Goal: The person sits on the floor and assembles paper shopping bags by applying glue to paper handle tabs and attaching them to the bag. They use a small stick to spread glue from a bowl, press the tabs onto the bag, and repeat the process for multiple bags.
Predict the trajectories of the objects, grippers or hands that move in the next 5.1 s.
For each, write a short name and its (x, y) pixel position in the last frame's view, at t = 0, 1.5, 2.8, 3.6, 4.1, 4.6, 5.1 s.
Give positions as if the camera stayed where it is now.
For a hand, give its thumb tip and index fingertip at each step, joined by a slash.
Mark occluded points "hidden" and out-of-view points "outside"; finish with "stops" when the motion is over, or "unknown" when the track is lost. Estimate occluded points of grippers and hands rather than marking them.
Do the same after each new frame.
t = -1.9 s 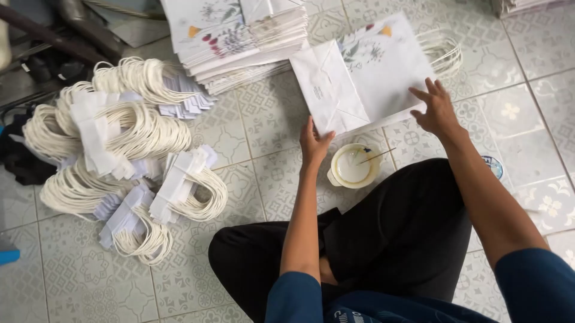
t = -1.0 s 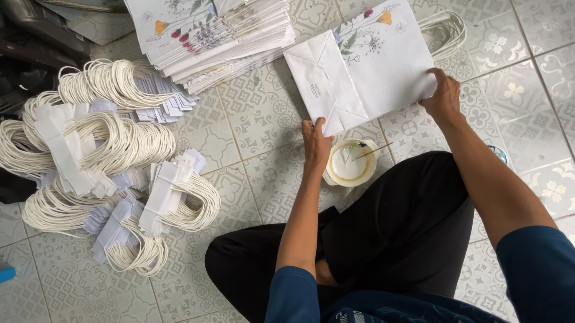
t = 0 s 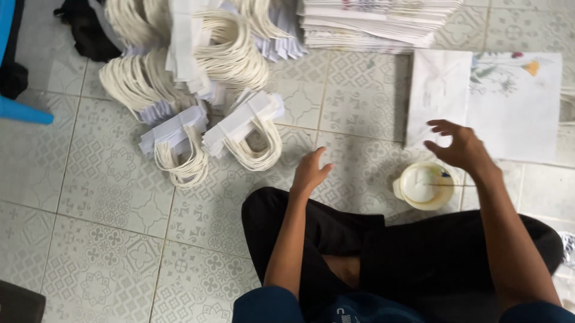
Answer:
white floral paper bag: hidden (352, 21) (348, 110) stops
white cord handle with paper tab: hidden hidden (240, 140) (231, 138) (229, 136) (305, 108) (331, 163)
white cord handle with paper tab: hidden hidden hidden hidden hidden (319, 103) (345, 116)
left hand: (330, 167)/(324, 149) (296, 141)/(310, 135) (340, 189)/(323, 178) (277, 169)/(269, 164) (273, 169)/(272, 166) (298, 174)/(300, 175) (329, 164)/(329, 169)
right hand: (429, 147)/(429, 126) (378, 78)/(373, 83) (259, 142)/(253, 133) (240, 138)/(230, 128) (238, 135)/(228, 128) (316, 112)/(307, 94) (343, 167)/(337, 136)

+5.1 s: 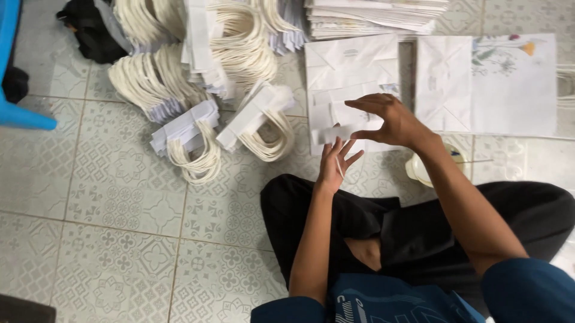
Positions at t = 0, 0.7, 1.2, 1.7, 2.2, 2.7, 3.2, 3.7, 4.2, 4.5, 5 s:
white cord handle with paper tab: (341, 136) (381, 134) (393, 133) (395, 142) (400, 142) (405, 147) (405, 153) (403, 145) stops
thin glue stick: (474, 161) (458, 157) (459, 147) (452, 156) (446, 163) (455, 160) (452, 154) (437, 153) (437, 165) (451, 154) (443, 168)
left hand: (339, 138)/(338, 145) (359, 138)/(374, 139) (371, 135)/(381, 131) (375, 144)/(384, 140) (378, 143)/(389, 140) (385, 147)/(395, 144) (385, 151)/(394, 149) (379, 144)/(391, 140) (378, 145)/(394, 144) (380, 147)/(388, 138) (377, 142)/(392, 141)
right hand: (355, 137)/(348, 105) (459, 164)/(462, 156) (466, 150)/(466, 140) (463, 156)/(457, 154) (459, 166)/(451, 164) (468, 161)/(461, 159) (463, 154)/(455, 153) (441, 154)/(438, 154) (447, 167)/(443, 169) (466, 157)/(457, 156) (455, 172)/(453, 177)

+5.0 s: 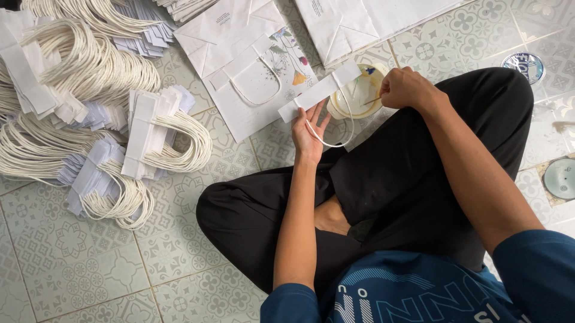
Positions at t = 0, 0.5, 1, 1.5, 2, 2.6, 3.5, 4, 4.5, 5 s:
white cord handle with paper tab: (321, 93) (306, 96) (318, 103) (318, 101) (296, 96) (312, 92) (330, 92) (331, 92) (331, 91) (322, 94)
thin glue stick: (374, 100) (377, 83) (336, 94) (342, 90) (374, 60) (374, 37) (376, 86) (378, 78) (370, 86) (382, 90)
left hand: (297, 106)/(312, 96) (288, 110)/(299, 101) (309, 113)/(321, 102) (306, 113)/(318, 99) (283, 117)/(291, 102) (299, 113)/(308, 98) (312, 110)/(321, 99) (314, 109)/(324, 97) (313, 107)/(323, 96) (305, 108)/(314, 99)
right hand: (390, 95)/(390, 102) (399, 76)/(394, 78) (343, 93)/(348, 89) (354, 86)/(360, 83) (387, 60)/(393, 66) (383, 39)/(380, 51) (384, 83)/(383, 83) (389, 75)/(386, 73) (381, 83)/(378, 82) (394, 87)/(394, 86)

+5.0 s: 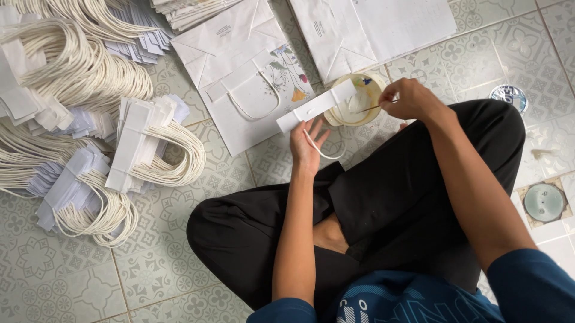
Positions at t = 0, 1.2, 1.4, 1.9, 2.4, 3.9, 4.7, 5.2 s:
white cord handle with paper tab: (317, 109) (320, 106) (321, 106) (319, 107) (319, 106) (303, 105) (315, 106) (308, 105)
thin glue stick: (374, 108) (349, 96) (350, 97) (351, 96) (353, 95) (363, 95) (360, 94) (352, 95)
left hand: (301, 122)/(308, 113) (307, 119)/(319, 107) (306, 118)/(320, 107) (306, 119)/(317, 107) (304, 119)/(316, 108) (287, 119)/(297, 106) (298, 120)/(311, 109) (292, 119)/(304, 107)
right hand: (385, 106)/(384, 105) (361, 96)/(359, 91) (361, 97)/(358, 91) (364, 97)/(361, 90) (366, 95)/(363, 90) (375, 93)/(372, 91) (367, 94)/(363, 93) (361, 95)/(359, 94)

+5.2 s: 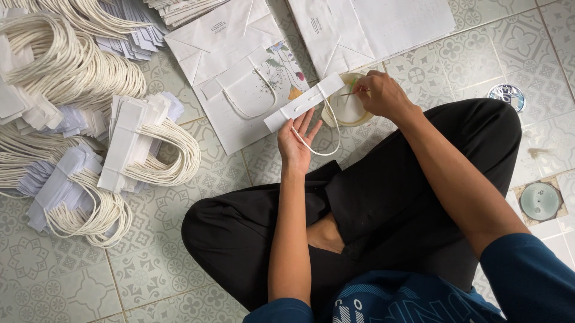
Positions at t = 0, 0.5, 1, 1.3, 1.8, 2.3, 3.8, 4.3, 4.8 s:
white cord handle with paper tab: (305, 104) (304, 105) (299, 102) (311, 97) (320, 103) (321, 102) (313, 97) (300, 93) (311, 99)
thin glue stick: (350, 93) (353, 93) (357, 113) (360, 92) (324, 100) (324, 100) (372, 68) (361, 94) (372, 90)
left hand: (289, 118)/(302, 106) (288, 119)/(300, 106) (287, 118)/(295, 106) (297, 114)/(300, 103) (316, 115)/(312, 101) (317, 116)/(313, 100) (299, 115)/(298, 102) (286, 114)/(285, 103) (296, 116)/(296, 103)
right hand: (359, 93)/(357, 92) (363, 92)/(360, 90) (369, 112)/(365, 110) (374, 93)/(368, 87) (337, 99)/(333, 96) (336, 98)/(333, 96) (380, 73)/(378, 69) (375, 90)/(368, 89) (387, 95)/(385, 87)

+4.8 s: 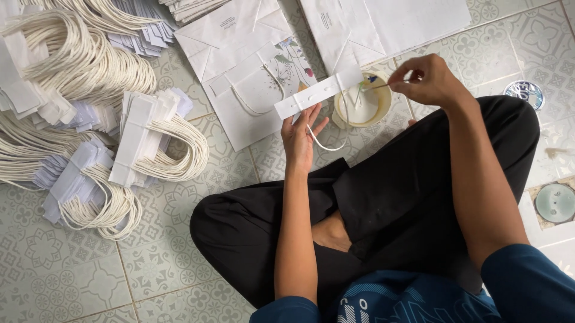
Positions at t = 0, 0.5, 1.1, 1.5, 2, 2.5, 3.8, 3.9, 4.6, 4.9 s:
white cord handle with paper tab: (319, 94) (324, 98) (322, 92) (322, 94) (325, 93) (325, 93) (297, 123) (307, 126) (318, 133) (319, 133)
thin glue stick: (382, 86) (349, 89) (380, 95) (388, 89) (369, 77) (373, 74) (373, 88) (350, 98) (322, 111) (328, 100)
left hand: (304, 111)/(304, 99) (314, 111)/(316, 100) (306, 109)/(304, 98) (305, 111)/(303, 100) (308, 111)/(308, 99) (307, 112)/(308, 100) (274, 119)/(276, 109) (282, 122)/(285, 112) (295, 125)/(298, 117) (299, 126)/(303, 119)
right hand: (396, 91)/(395, 83) (361, 89)/(361, 86) (392, 92)/(391, 89) (405, 90)/(405, 85) (381, 78)/(379, 72) (385, 75)/(386, 70) (383, 90)/(381, 85) (357, 98)/(357, 93) (333, 106)/(335, 103) (334, 97)/(334, 93)

